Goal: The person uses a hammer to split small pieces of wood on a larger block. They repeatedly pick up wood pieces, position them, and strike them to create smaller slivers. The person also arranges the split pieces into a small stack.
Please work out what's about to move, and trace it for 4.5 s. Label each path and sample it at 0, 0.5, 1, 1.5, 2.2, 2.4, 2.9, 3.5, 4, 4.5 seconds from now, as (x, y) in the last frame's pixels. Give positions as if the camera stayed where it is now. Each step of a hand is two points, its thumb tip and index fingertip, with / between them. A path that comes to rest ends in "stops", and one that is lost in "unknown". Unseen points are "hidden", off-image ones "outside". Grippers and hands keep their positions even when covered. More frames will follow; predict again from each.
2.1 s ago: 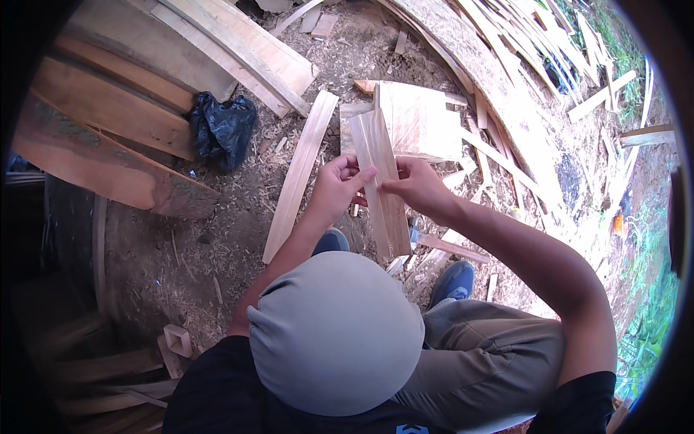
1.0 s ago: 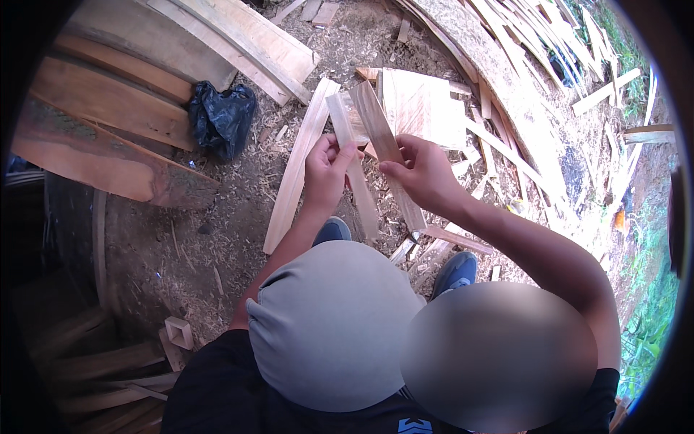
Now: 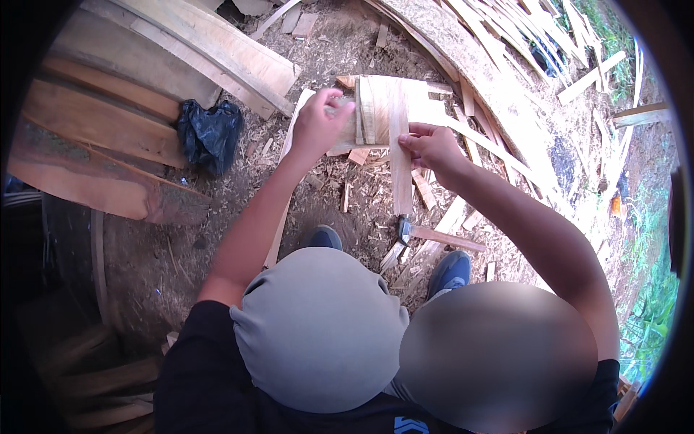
wide pale wooden slat: (399, 150) (377, 135) (364, 124) (364, 135) (360, 137) (360, 136) (382, 115) (376, 131) (359, 136) (361, 138)
short wooden strip: (367, 110) (367, 110) hidden hidden hidden hidden (362, 109) (336, 105) hidden hidden
left hand: (353, 111)/(334, 94) (355, 88)/(347, 90) (360, 98)/(352, 96) (359, 106)/(355, 104) (356, 80)/(357, 73) (344, 72)/(354, 70) (362, 101)/(347, 81) (342, 101)/(325, 84) (358, 73)/(363, 69) (362, 83)/(367, 69)
right hand: (400, 138)/(399, 132) (381, 124)/(387, 118) (367, 112)/(372, 109) (364, 154)/(366, 153) (362, 169)/(361, 167) (361, 169)/(362, 165) (388, 153)/(386, 146) (381, 163)/(377, 158) (362, 166)/(357, 163) (362, 169)/(361, 165)

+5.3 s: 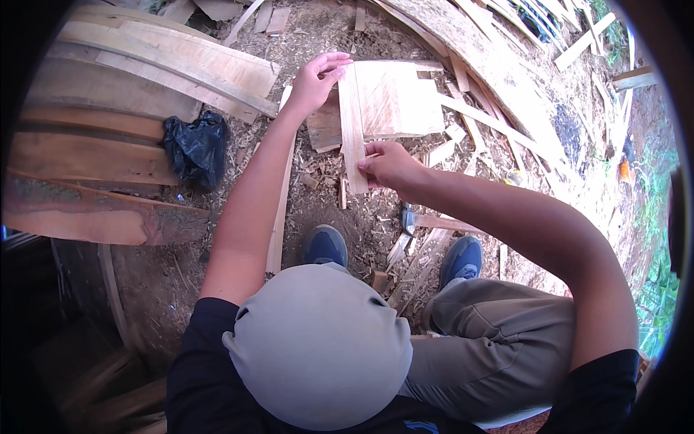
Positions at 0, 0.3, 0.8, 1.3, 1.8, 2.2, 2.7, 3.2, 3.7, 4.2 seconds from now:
wide pale wooden slat: (352, 128) (352, 128) (352, 127) (354, 128) (352, 150) (401, 173) (407, 208) (398, 198) (273, 211) (189, 243)
left hand: (344, 68)/(346, 58) (345, 69)/(345, 58) (346, 69)/(346, 58) (345, 68)/(344, 57) (272, 95)/(292, 81) (421, 173)/(413, 182) (438, 200)/(431, 214) (413, 199)/(413, 207) (275, 208)/(277, 214) (196, 231)/(201, 234)
right hand: (356, 162)/(353, 159) (358, 164)/(363, 164) (357, 146)/(360, 151) (357, 138)/(355, 150) (392, 159)/(398, 157) (448, 177)/(440, 173) (451, 208)/(449, 208) (456, 203)/(454, 198) (449, 229)/(444, 230) (493, 173)/(480, 166)

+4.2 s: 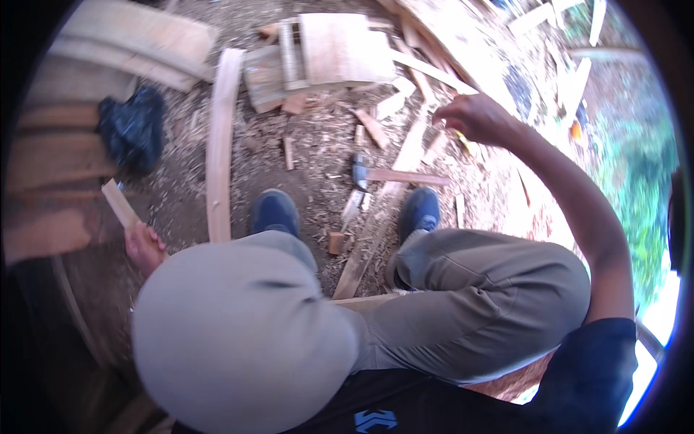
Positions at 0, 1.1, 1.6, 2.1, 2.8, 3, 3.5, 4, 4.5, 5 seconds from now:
wide pale wooden slat: (136, 228) (334, 110) (309, 121) (289, 110) (312, 130) (308, 132) (308, 130) (303, 131) (296, 119) (297, 109)
grey rectangular sanding block: hidden (380, 122) (441, 98) (313, 38) (324, 77) (322, 79) (315, 79) (307, 84) (318, 71) (420, 34)
left hand: (141, 214)/(147, 216) (339, 119)/(331, 126) (322, 122)/(318, 132) (303, 93)/(306, 106) (327, 96)/(334, 111) (328, 97)/(336, 112) (327, 98)/(332, 110) (330, 108)/(333, 119) (316, 98)/(316, 114) (315, 108)/(313, 109)
right hand: (451, 129)/(438, 122) (395, 117)/(384, 107) (429, 121)/(423, 84) (314, 57)/(313, 21) (341, 95)/(316, 53) (344, 100)/(316, 55) (334, 105)/(308, 58) (325, 108)/(301, 65) (339, 93)/(318, 42) (397, 38)/(409, 29)

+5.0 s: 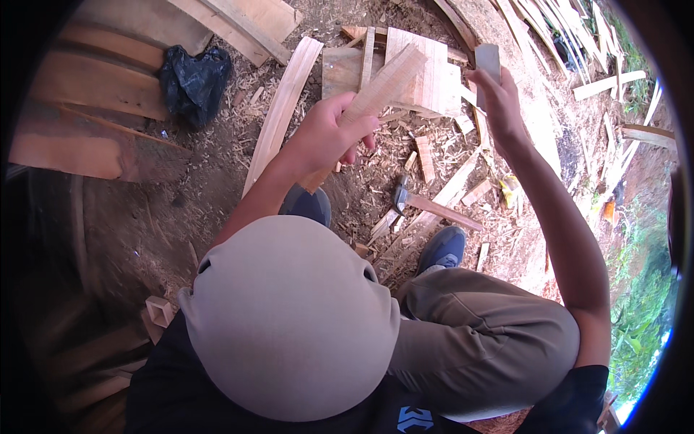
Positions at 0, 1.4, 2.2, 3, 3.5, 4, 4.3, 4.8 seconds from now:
wide pale wooden slat: (358, 114) (454, 164) (416, 91) (403, 83) (423, 90) (459, 77) stops
partly built wooden box: (412, 74) (494, 141) (466, 172) stops
grey rectangular sanding block: (488, 72) (518, 170) (522, 123) (448, 83) (488, 85) (518, 77) (518, 73) (532, 67)
left hand: (377, 117)/(373, 118) (458, 180)/(449, 144) (422, 110)/(418, 84) (400, 95)/(397, 74) (405, 90)/(409, 75) (438, 77)/(440, 64) (432, 84)/(436, 64) (433, 82)/(437, 60)
right hand: (467, 70)/(479, 63) (494, 169)/(513, 163) (498, 117)/(519, 119) (446, 90)/(461, 72) (498, 67)/(506, 52) (522, 46)/(534, 32) (529, 53)/(542, 35) (540, 56)/(560, 32)

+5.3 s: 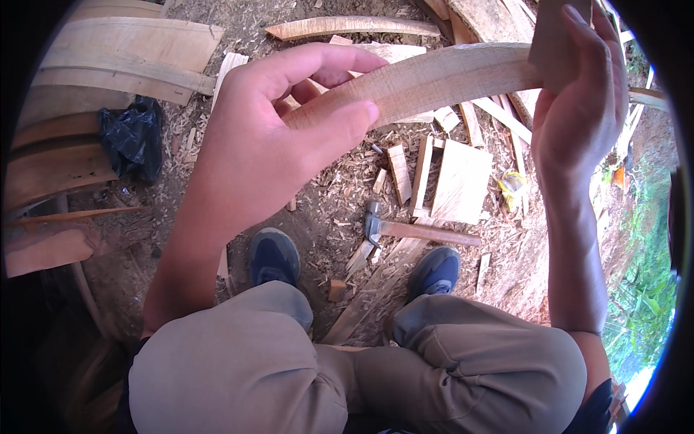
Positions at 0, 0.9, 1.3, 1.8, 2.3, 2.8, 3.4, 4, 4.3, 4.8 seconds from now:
wide pale wooden slat: (415, 85) (423, 167) (418, 146) (420, 153) (422, 154) (422, 152) (425, 147) stops
grey rectangular sanding block: (557, 43) (524, 153) (514, 154) (514, 163) (510, 162) (511, 161) (473, 155) (462, 160) (441, 179) (438, 177)
left hand: (371, 113)/(374, 65) (418, 187)/(409, 177) (420, 163)/(409, 158) (424, 170)/(407, 143) (425, 168)/(409, 140) (425, 170)/(408, 142) (430, 172)/(412, 144) (432, 175)/(414, 133) (420, 169)/(417, 133) (416, 163)/(416, 130)

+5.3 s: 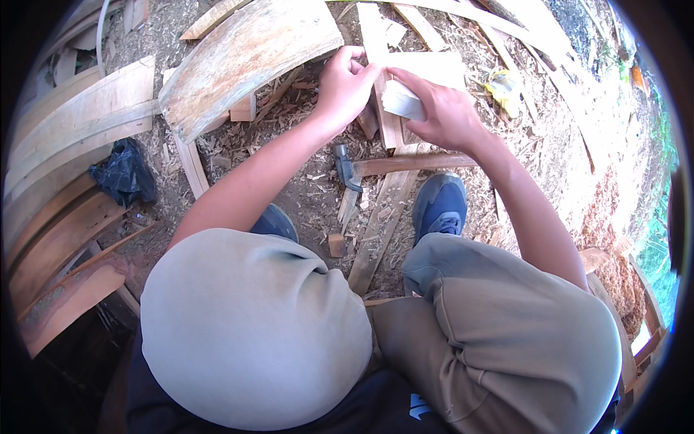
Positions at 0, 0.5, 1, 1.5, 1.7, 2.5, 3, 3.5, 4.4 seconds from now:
wide pale wooden slat: (380, 72) (400, 68) (396, 83) (290, 57) (272, 37) (265, 46) (276, 37) (355, 64) (283, 61)
grey rectangular sanding block: (403, 101) (462, 35) (474, 40) (463, 5) outside (300, 15) outside (466, 0) outside
left hand: (380, 64)/(366, 54) (400, 71)/(397, 74) (410, 76)/(417, 75) (307, 49)/(309, 46) (280, 44)/(267, 28) (286, 48)/(266, 29) (281, 46)/(265, 29) (358, 79)/(357, 60) (304, 52)/(288, 30)
right hand: (416, 119)/(394, 71) (426, 50)/(433, 32) (432, 26)/(434, 16) outside outside (295, 19)/outside outside outside outside

